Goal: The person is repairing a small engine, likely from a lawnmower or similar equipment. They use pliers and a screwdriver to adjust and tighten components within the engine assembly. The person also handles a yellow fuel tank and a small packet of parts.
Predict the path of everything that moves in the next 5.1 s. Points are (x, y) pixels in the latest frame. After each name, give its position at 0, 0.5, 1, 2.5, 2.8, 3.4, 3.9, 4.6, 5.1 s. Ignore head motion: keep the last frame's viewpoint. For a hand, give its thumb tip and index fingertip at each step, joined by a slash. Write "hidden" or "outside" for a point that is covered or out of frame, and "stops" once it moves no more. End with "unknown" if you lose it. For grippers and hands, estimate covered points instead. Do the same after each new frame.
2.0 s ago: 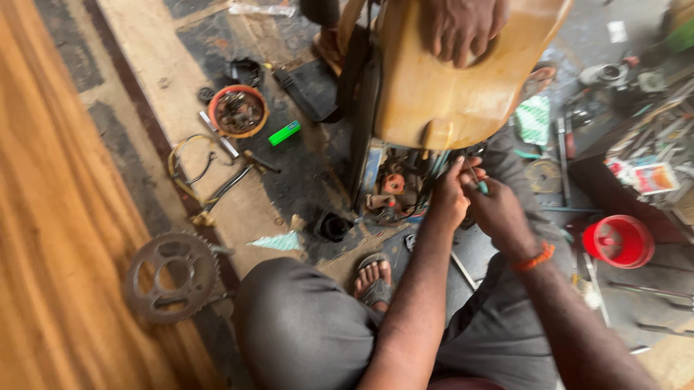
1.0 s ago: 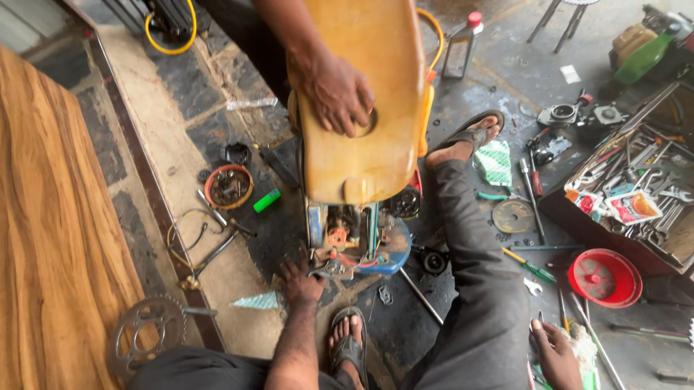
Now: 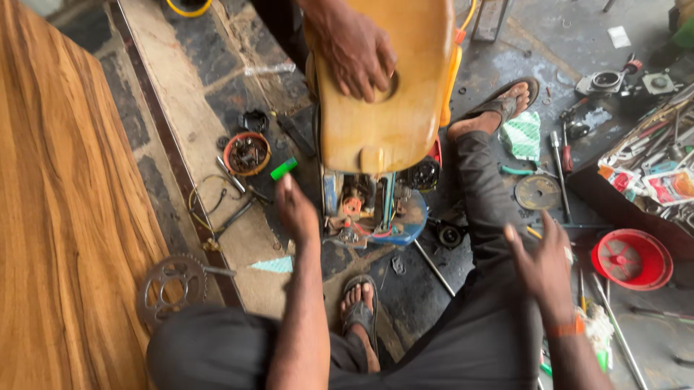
engine sprayer with yellow tank: (377, 119) (380, 111) (373, 120) (364, 123) (358, 134) (339, 126) (321, 124) (305, 129) (305, 129)
left hand: (296, 182)/(293, 181) (369, 89)/(317, 84) (353, 77)/(303, 71) (343, 119)/(307, 102) (330, 101)/(299, 95) (319, 175)/(282, 162) (266, 170)/(251, 160) (297, 302)/(299, 313) (255, 334)/(271, 326)
right hand: (505, 231)/(544, 207) (459, 177)/(457, 178) (380, 246)/(376, 219) (486, 223)/(511, 217) (446, 145)/(445, 136) (434, 68)/(426, 68) (417, 121)/(409, 114) (468, 202)/(506, 172) (462, 215)/(485, 189)

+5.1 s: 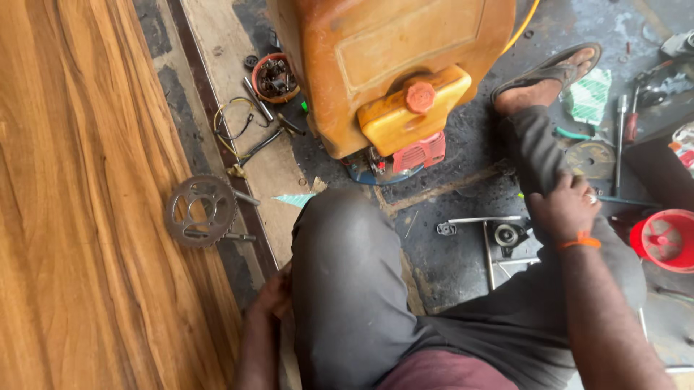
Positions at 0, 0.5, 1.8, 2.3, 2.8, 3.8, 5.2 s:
engine sprayer with yellow tank: (396, 76) (396, 76) (419, 76) (407, 67) (405, 64) (392, 50) (414, 40)
left hand: (295, 270)/(307, 264) (318, 87)/(263, 24) unknown
right hand: (531, 194)/(565, 171) (444, 169)/(427, 167) (459, 162)/(454, 172) (456, 155)/(455, 170) (451, 147)/(449, 161) (573, 195)/(583, 190) (614, 203)/(676, 185)

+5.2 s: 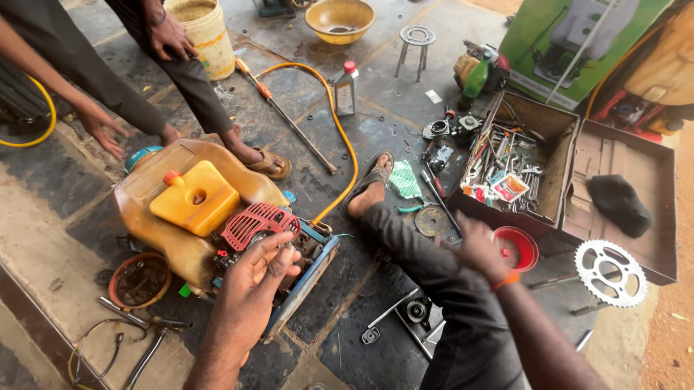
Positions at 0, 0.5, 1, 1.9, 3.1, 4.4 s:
small teal-handled tool: hidden hidden hidden hidden (497, 317) (359, 265)
blue and yellow glue packet: hidden hidden hidden (382, 287) (312, 260) (350, 252)
left hand: (289, 254)/(294, 241) (299, 251)/(299, 239) (299, 253)/(299, 242) (374, 287)/(379, 281) (317, 257)/(310, 236) (347, 259)/(341, 250)
right hand: (438, 242)/(458, 210) (492, 157)/(473, 157) (568, 25)/(540, 32) (419, 268)/(408, 247) (503, 344)/(495, 333) (361, 268)/(361, 260)

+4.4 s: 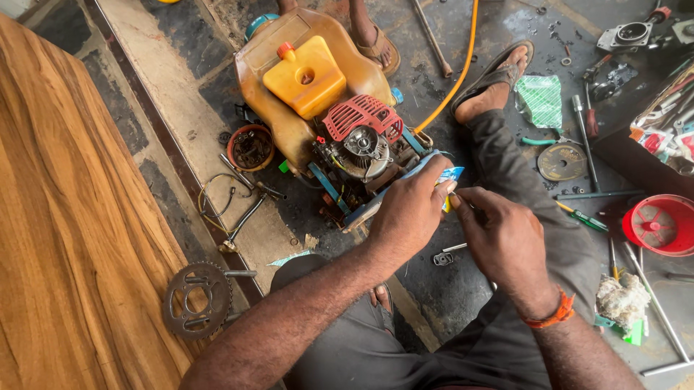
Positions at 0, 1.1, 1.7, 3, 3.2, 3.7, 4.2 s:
small teal-handled tool: (455, 199) (483, 215) (594, 284) hidden hidden (575, 319) (575, 319)
blue and yellow glue packet: (449, 182) (471, 204) (452, 197) (411, 176) (426, 181) (434, 192) (425, 199)
left hand: (442, 189)/(439, 177) (477, 206)/(475, 196) (448, 194)/(441, 190) (388, 167)/(398, 175) (408, 177)/(411, 179) (413, 191)/(410, 192) (413, 197)/(399, 191)
right hand: (456, 203)/(459, 195) (475, 216)/(480, 212) (616, 262)/(623, 267) (444, 216)/(442, 213) (450, 194)/(445, 194) (447, 195)/(441, 192) (437, 206)/(426, 199)

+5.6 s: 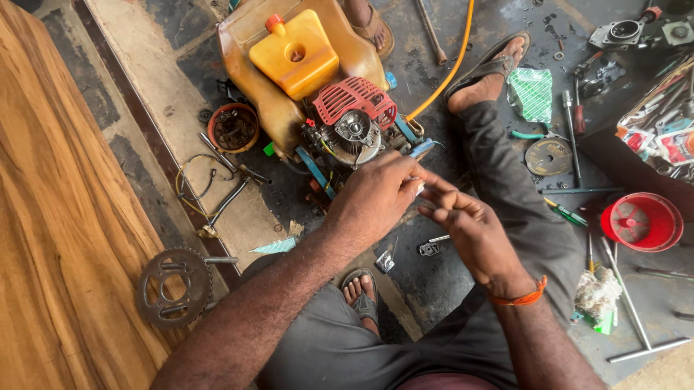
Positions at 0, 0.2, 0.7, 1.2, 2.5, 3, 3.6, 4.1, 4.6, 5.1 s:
small white glue tube: (420, 188) (423, 195) (437, 218) (439, 218) (377, 126) hidden hidden hidden hidden hidden
left hand: (420, 183)/(416, 179) (422, 186)/(418, 184) (427, 218)/(422, 213) (435, 207)/(425, 217) (286, 101)/(295, 102) (270, 94)/(274, 91) (275, 95)/(281, 97) (274, 94)/(281, 93) (277, 94)/(279, 92) (280, 92)/(283, 88)
right hand: (437, 214)/(441, 196) (433, 213)/(432, 177) (449, 222)/(437, 222) (448, 221)/(437, 216) (376, 128)/(379, 121) (375, 129)/(372, 122) (374, 130)/(373, 115) (368, 119)/(374, 106) (356, 122)/(364, 102) (355, 126)/(356, 98)

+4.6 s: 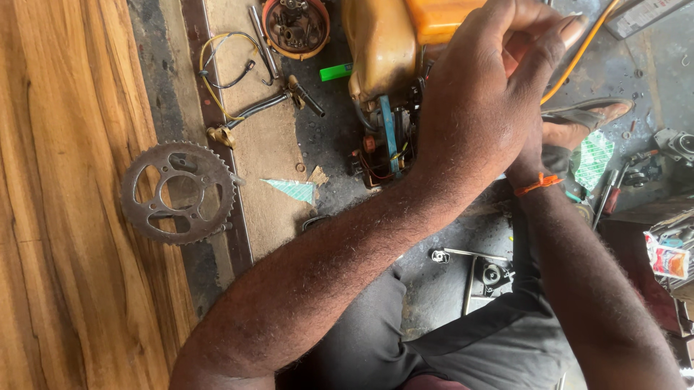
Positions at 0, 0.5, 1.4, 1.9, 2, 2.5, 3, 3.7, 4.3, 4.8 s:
small white glue tube: hidden hidden (527, 103) hidden hidden hidden hidden hidden (516, 214) (538, 257)
thin glue tube pin cap: (578, 14) (575, 16) (560, 25) (574, 33) (570, 32) (572, 27) (576, 30) (575, 32) (563, 163) (556, 233)
left hand: (564, 42)/(541, 37) (566, 42)/(543, 34) (551, 45)/(535, 46) (572, 49)/(546, 53) (565, 51)/(541, 55) (563, 50)/(543, 48) (565, 50)/(545, 49) (572, 51)/(546, 51) (539, 168)/(523, 166) (555, 239)/(541, 237)
right hand: (480, 106)/(495, 88) (477, 109)/(493, 79) (524, 109)/(517, 105) (497, 124)/(500, 118) (492, 125)/(499, 119) (488, 125)/(501, 109) (482, 117)/(493, 107) (483, 115)/(492, 89) (518, 222)/(517, 216) (549, 267)/(539, 255)

